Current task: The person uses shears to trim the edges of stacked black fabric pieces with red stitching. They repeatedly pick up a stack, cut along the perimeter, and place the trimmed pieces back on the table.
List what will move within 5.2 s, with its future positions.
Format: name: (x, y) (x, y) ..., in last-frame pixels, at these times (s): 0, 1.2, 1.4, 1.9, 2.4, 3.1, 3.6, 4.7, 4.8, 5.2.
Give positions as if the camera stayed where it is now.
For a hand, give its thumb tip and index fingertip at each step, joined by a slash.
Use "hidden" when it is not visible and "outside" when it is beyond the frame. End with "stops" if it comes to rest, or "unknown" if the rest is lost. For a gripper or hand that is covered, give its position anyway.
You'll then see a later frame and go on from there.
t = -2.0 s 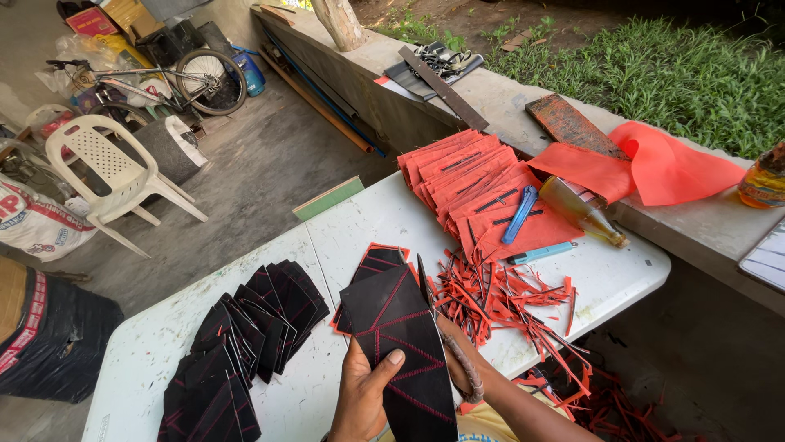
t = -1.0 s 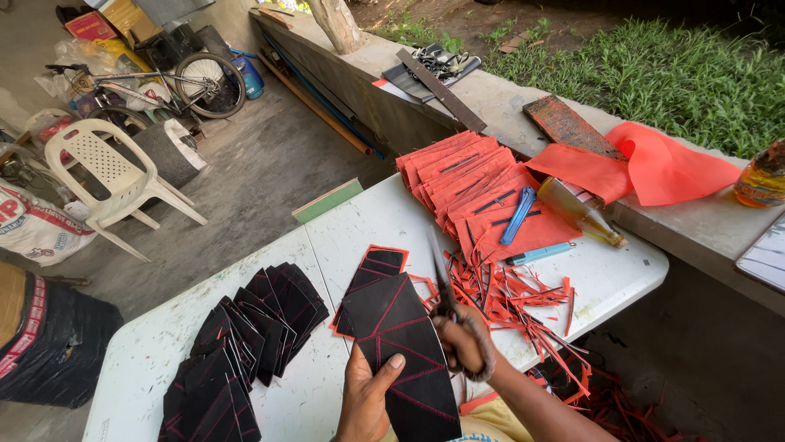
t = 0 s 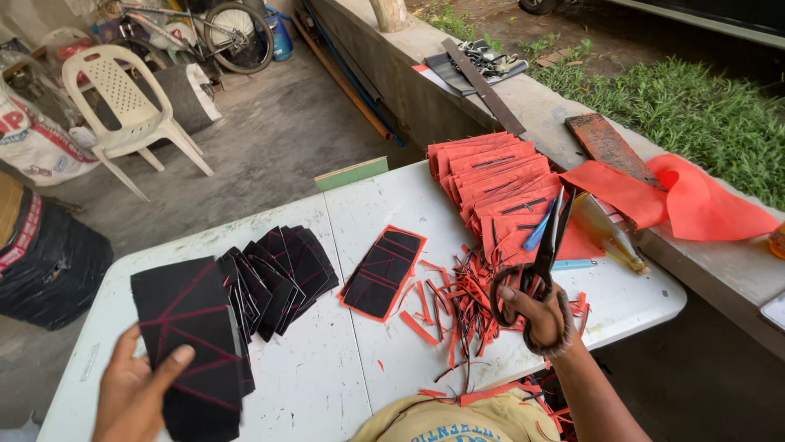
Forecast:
large shears with wrapped handles: (541, 270) (496, 320) (488, 327) (489, 301) (475, 302) (437, 313) (440, 314) (450, 313) (452, 315) (458, 315)
trimmed black fabric piece with red stitching: (190, 346) (208, 353) stops
black stitched fabric piece with orange border: (383, 273) (390, 276) (387, 279) (393, 295) (357, 271) (335, 280) (345, 279) (367, 288) (371, 294) (375, 299)
left hand: (186, 356)/(164, 319) (401, 296)/(364, 257) (387, 313)/(351, 283) (428, 338)/(420, 303) (407, 280)/(400, 255) (402, 272)/(395, 251) (407, 271)/(401, 256) (411, 289)/(402, 263) (413, 296)/(405, 271) (417, 305)/(412, 281)
right hand: (506, 290)/(508, 300) (475, 358)/(463, 350) (465, 359)/(462, 344) (459, 329)/(459, 328) (457, 318)/(451, 327) (422, 335)/(426, 321) (426, 330)/(433, 335) (434, 325)/(437, 331) (432, 323)/(435, 328) (442, 324)/(440, 330)

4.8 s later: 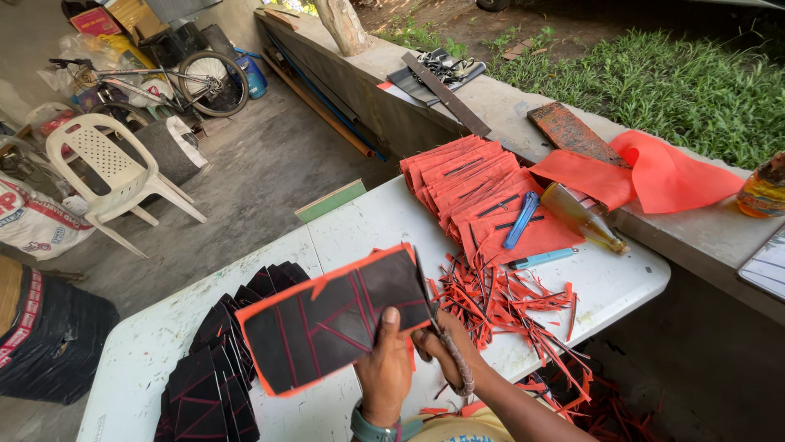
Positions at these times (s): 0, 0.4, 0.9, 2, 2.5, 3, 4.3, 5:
black stitched fabric piece with orange border: (335, 319) (342, 323) (313, 276) (320, 255) (322, 252) (345, 272) (375, 310) (390, 329)
left hand: (388, 312)/(378, 289) (394, 320)/(388, 297) (356, 304)/(345, 274) (345, 292)/(348, 278) (346, 288)/(346, 273) (367, 306)/(367, 288) (379, 307)/(378, 283) (392, 323)/(390, 297)
right hand: (417, 334)/(421, 339) (424, 335)/(425, 341) (436, 334)/(433, 350) (415, 357)/(412, 341) (421, 358)/(424, 365) (426, 356)/(427, 356) (424, 353)/(420, 335) (423, 343)/(414, 333)

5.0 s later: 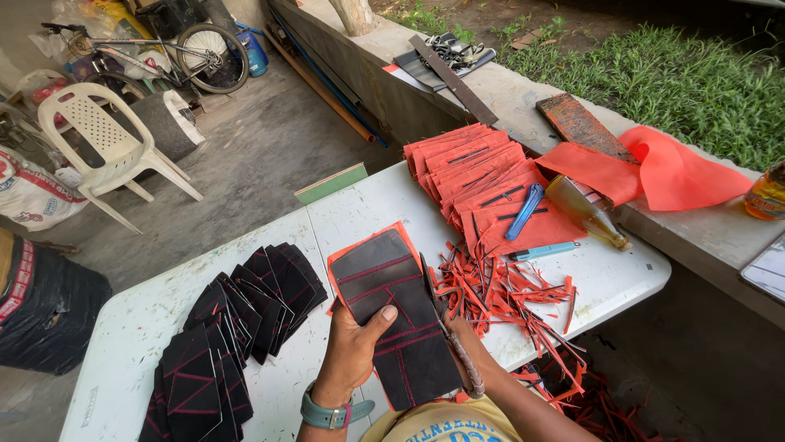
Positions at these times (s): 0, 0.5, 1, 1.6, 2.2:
large shears with wrapped handles: (443, 322) (445, 317) (447, 310) (464, 277) (440, 316)
black stitched fabric piece with orange border: (394, 316) (406, 330) (410, 341) (388, 370) (328, 289)
left hand: (396, 310)/(395, 283) (402, 320)/(401, 294) (409, 333)/(414, 310) (382, 351)/(397, 309) (379, 281)/(366, 263)
right hand: (424, 331)/(415, 320) (426, 331)/(417, 316) (429, 321)/(419, 298) (447, 315)/(434, 291) (425, 336)/(424, 329)

